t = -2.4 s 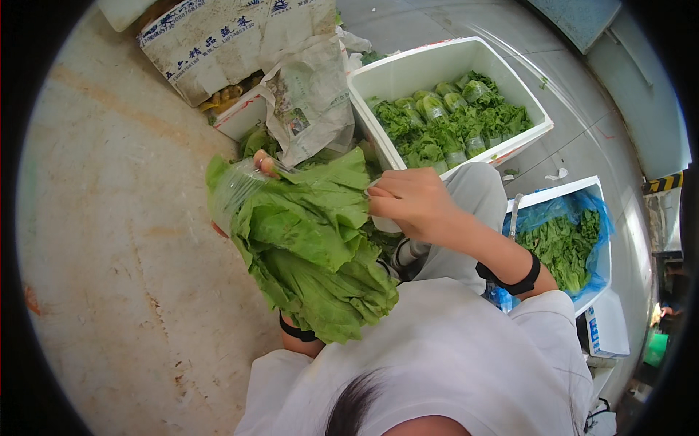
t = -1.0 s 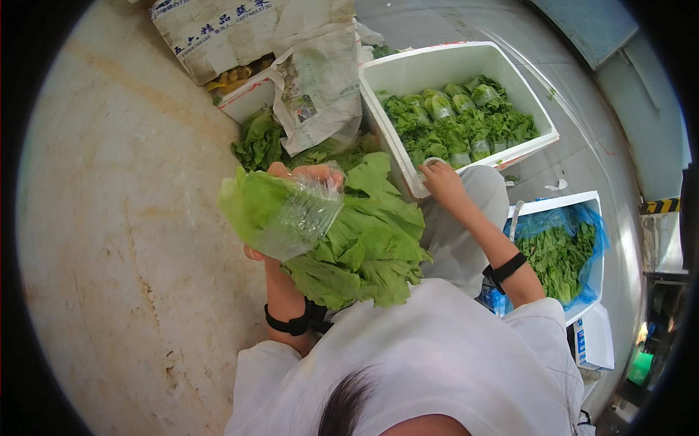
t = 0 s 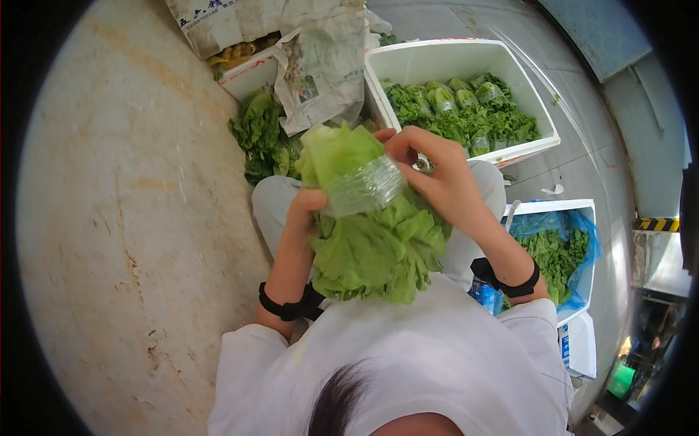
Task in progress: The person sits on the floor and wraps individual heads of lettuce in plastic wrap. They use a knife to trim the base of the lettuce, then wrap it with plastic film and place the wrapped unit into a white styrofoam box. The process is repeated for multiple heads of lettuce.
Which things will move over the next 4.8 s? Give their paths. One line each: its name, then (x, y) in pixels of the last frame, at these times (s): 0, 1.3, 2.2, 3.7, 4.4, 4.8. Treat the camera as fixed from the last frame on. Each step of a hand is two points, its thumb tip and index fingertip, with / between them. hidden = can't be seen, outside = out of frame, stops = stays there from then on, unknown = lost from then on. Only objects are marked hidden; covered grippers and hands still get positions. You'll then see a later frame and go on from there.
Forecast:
lettuce head banded with plastic film: (369, 213) (437, 151) (415, 102) (425, 101) stops
roll of clear plastic film: (422, 162) (422, 162) (422, 162) (422, 162) (423, 147) (405, 181)
left hand: (316, 192)/(368, 139) (428, 110)/(429, 116) (403, 106)/(401, 104) (417, 153)/(423, 148) (412, 145)/(407, 140) (402, 176)/(387, 174)
right hand: (392, 167)/(392, 156) (439, 140)/(445, 130) (412, 93)/(424, 86) (607, 141)/(587, 140) (521, 246)/(514, 248) (520, 243)/(512, 244)

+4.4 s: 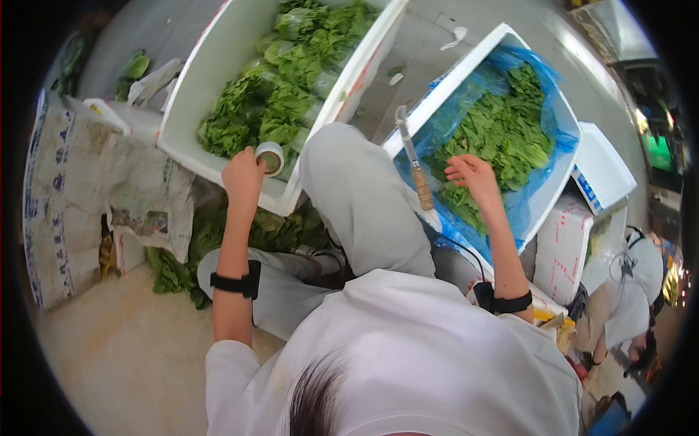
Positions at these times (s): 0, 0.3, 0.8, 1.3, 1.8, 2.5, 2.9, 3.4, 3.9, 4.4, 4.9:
roll of clear plastic film: (269, 159) (280, 210) (269, 198) (273, 197) stops
green lettuce head: (467, 205) (467, 205) (467, 205) (467, 205) (467, 205) (467, 205) (467, 205) (465, 207) (471, 207) (472, 204) (487, 192)
left hand: (262, 165)/(253, 167) (274, 209)/(264, 218) (266, 195)/(253, 214) (342, 174)/(331, 171) (448, 155)/(446, 135) (432, 141)/(428, 124) (458, 228)/(461, 217) (453, 253)/(460, 248) (450, 253)/(459, 249) (452, 248)/(456, 246) (463, 221)/(479, 200)
right hand: (451, 158)/(445, 162) (448, 152)/(442, 156) (483, 158)/(482, 162) (459, 114)/(464, 105) (456, 103)/(454, 102) (434, 129)/(441, 120) (500, 189)/(499, 191) (484, 214)/(491, 193) (488, 214)/(496, 194) (462, 233)/(466, 233) (465, 222)/(481, 230)

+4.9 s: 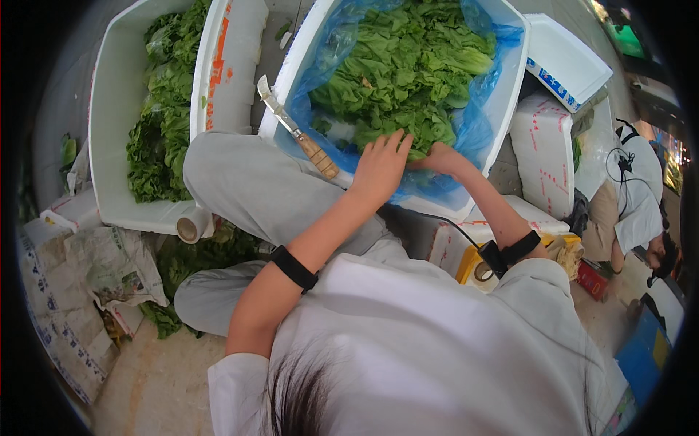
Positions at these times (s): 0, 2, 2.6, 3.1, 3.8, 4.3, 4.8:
green lettuce head: (406, 128) (172, 153) (183, 349) (178, 329) (187, 320) (194, 309) (189, 306)
left hand: (398, 167)/(408, 137) (100, 245)/(76, 210) (156, 368)/(143, 353) (163, 363)/(152, 331) (175, 305)/(176, 291) (172, 316)/(171, 296) (172, 312)/(171, 295)
right hand: (404, 166)/(429, 167) (400, 46)/(380, 43) (191, 371)/(149, 327) (149, 332)/(124, 313) (206, 318)/(169, 306) outside (136, 277)/(117, 266)

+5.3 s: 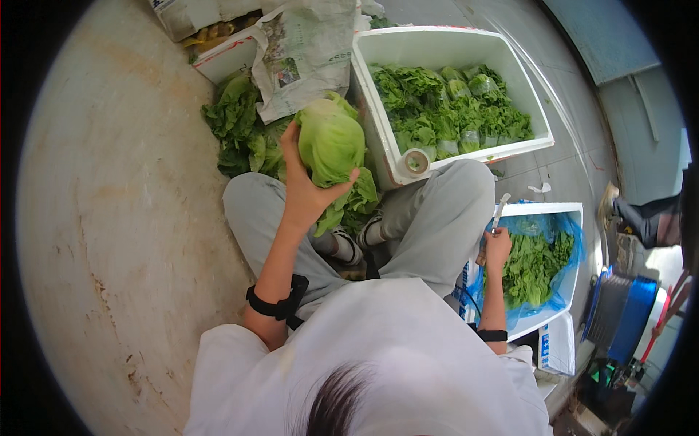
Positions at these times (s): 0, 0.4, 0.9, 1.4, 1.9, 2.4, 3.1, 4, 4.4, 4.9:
green lettuce head: (333, 156) (333, 158) (316, 167) (312, 169) (322, 167) (333, 193) (328, 186) (309, 199) (311, 183) (330, 179)
curved knife with wooden handle: (494, 227) (548, 216) (457, 156) (437, 182) (468, 144) (346, 188) (291, 190) (318, 133) (515, 177) (499, 234)
left hand: (355, 171)/(298, 118) (347, 179)/(305, 120) (320, 179)/(290, 134) (314, 174)/(286, 135) (331, 181)/(298, 128) (349, 223)/(317, 150) (343, 215)/(299, 147) (328, 240)/(280, 156) (327, 204)/(290, 153) (338, 188)/(310, 148)
right hand: (486, 232)/(495, 231) (536, 228)/(542, 224) (475, 188)/(493, 177) (470, 199)/(487, 177) (473, 174)/(445, 207) (400, 197)/(433, 180) (379, 186)/(420, 180) (377, 126)/(392, 156) (507, 201)/(503, 202) (481, 240)/(490, 250)

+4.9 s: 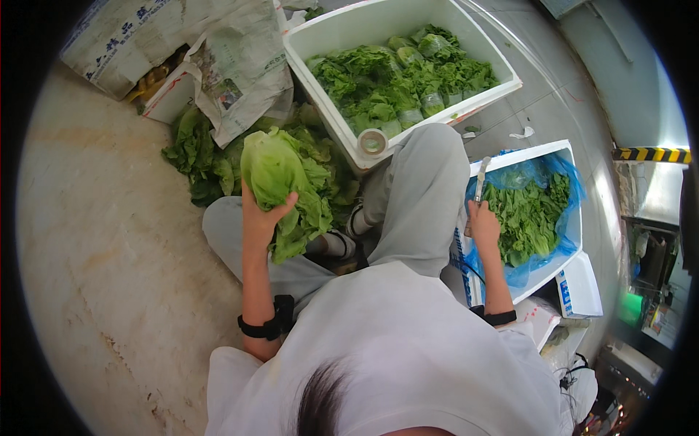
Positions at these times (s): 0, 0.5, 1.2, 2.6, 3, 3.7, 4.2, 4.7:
roll of clear plastic film: (371, 143) (371, 142) (320, 152) (306, 148) (316, 158) (322, 155) (341, 174) (342, 177)
green lettuce head: (285, 185) (275, 200) (313, 239) (307, 251) (306, 252) (310, 245) (281, 260) (316, 273)
curved knife with wooden handle: (478, 194) (441, 208) stops
left hand: (294, 192)/(260, 161) (261, 204)/(254, 180) (318, 273)/(313, 178) (311, 306)/(310, 194) (318, 299)/(307, 186) (323, 293)/(307, 177) (275, 311)/(289, 179) (318, 322)/(324, 206)
right hand: (469, 202)/(481, 210) (383, 156)/(377, 142) (358, 172)/(348, 153) (339, 178)/(341, 140) (349, 188)/(342, 157) (358, 189)/(350, 159) (365, 175)/(362, 168) (354, 166)/(354, 159)

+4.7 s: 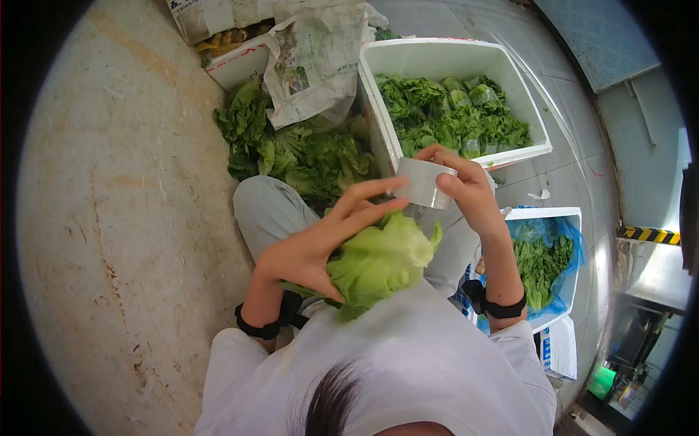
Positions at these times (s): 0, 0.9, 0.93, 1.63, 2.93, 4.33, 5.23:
roll of clear plastic film: (425, 183) (419, 178) (420, 178) (410, 172) (412, 196) (433, 182) (434, 177)
green lettuce head: (379, 259) (356, 230) (353, 228) (385, 241) (363, 225) (377, 237) (379, 244)
left hand: (362, 307)/(405, 202) (351, 278)/(370, 169) (350, 278)/(369, 169) (373, 281)/(411, 191) (376, 195)/(382, 188) (369, 281)/(404, 193) (374, 288)/(408, 195)
right hand: (431, 179)/(422, 174) (426, 179)/(427, 178) (427, 179)/(427, 178) (416, 173)/(419, 172) (410, 173)/(401, 182) (436, 183)/(435, 181) (447, 179)/(441, 180)

